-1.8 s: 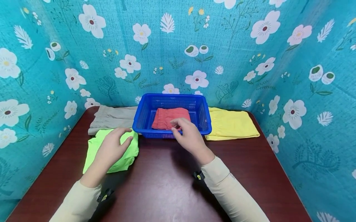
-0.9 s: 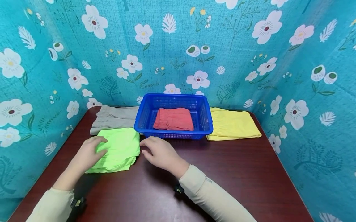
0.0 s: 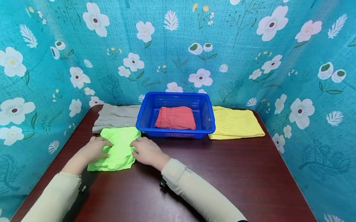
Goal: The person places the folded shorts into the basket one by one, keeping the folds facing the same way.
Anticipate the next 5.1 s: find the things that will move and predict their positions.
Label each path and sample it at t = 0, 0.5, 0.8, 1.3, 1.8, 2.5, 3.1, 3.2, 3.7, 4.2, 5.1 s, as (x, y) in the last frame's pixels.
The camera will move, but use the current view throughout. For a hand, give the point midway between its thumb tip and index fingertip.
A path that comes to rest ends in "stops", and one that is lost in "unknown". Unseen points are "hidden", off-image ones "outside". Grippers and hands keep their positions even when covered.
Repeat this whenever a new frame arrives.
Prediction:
neon green folded shorts: (116, 149) (116, 148) (116, 149) (117, 150) (120, 152) (126, 154) (133, 155) (134, 156) (140, 156) (147, 157) (154, 157)
left hand: (114, 152) (114, 153) (114, 153) (116, 155) (119, 157) (125, 159) (131, 159) (132, 160) (138, 160) (144, 160) (152, 160)
right hand: (135, 150) (132, 151) (137, 157) (137, 159) (141, 162) (147, 164) (155, 165) (157, 165) (162, 166) (167, 166) (174, 166)

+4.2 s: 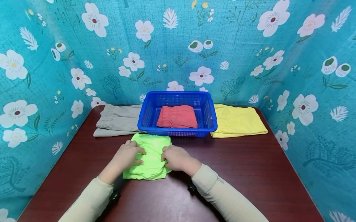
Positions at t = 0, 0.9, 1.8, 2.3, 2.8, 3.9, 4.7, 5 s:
neon green folded shorts: (149, 156) (156, 157) (164, 157) (170, 157) (175, 157) stops
left hand: (146, 160) (154, 160) (162, 160) (167, 160) (173, 160) (175, 160) (171, 153) (167, 150)
right hand: (169, 165) (176, 165) (184, 166) (190, 166) (196, 166) (199, 166) (198, 162) (196, 163)

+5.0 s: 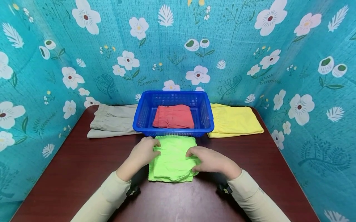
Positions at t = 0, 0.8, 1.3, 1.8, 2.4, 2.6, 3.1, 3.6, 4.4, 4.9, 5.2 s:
left hand: (163, 151) (157, 148) (157, 146) (159, 147) (163, 150) (163, 149) (165, 149) (166, 151) (168, 151) (169, 149) (169, 147)
right hand: (193, 164) (197, 152) (200, 151) (200, 156) (199, 156) (199, 156) (200, 158) (199, 153) stops

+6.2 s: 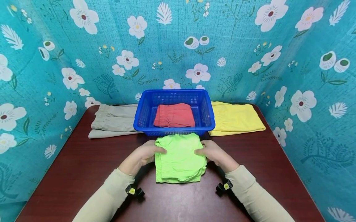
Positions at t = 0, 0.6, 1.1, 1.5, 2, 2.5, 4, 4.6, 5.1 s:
neon green folded shorts: (179, 157) (178, 156) (178, 156) (178, 156) (178, 155) (177, 153) (177, 142) (176, 134) (175, 128)
left hand: (171, 150) (170, 144) (170, 144) (170, 144) (170, 141) (167, 138) (165, 128) (164, 121) (163, 115)
right hand: (198, 151) (198, 150) (198, 148) (198, 148) (199, 146) (199, 143) (201, 132) (200, 124) (199, 119)

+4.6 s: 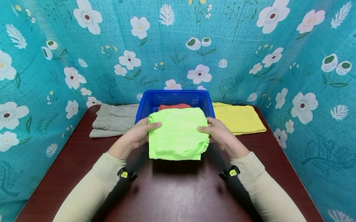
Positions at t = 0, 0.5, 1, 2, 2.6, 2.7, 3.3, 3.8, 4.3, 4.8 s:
neon green folded shorts: (177, 134) (176, 128) (176, 122) (176, 113) (172, 108) (173, 108) (172, 109) (173, 110) stops
left hand: (165, 121) (165, 115) (164, 110) (165, 103) (162, 99) (162, 99) (163, 100) (163, 102) (163, 104) (160, 104)
right hand: (201, 125) (200, 120) (199, 114) (196, 106) (194, 103) (193, 103) (193, 104) (193, 106) (194, 108) (194, 110)

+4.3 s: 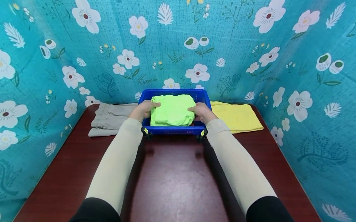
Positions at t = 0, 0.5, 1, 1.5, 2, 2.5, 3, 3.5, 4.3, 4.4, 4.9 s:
left hand: (162, 103) (158, 103) (159, 104) (159, 104) (159, 104) (158, 105) (158, 104) (160, 105) (160, 106) (161, 108) (165, 113)
right hand: (192, 107) (192, 108) (192, 110) (193, 112) (193, 113) (193, 114) (197, 113) (195, 109) (192, 112) (192, 113) (191, 116)

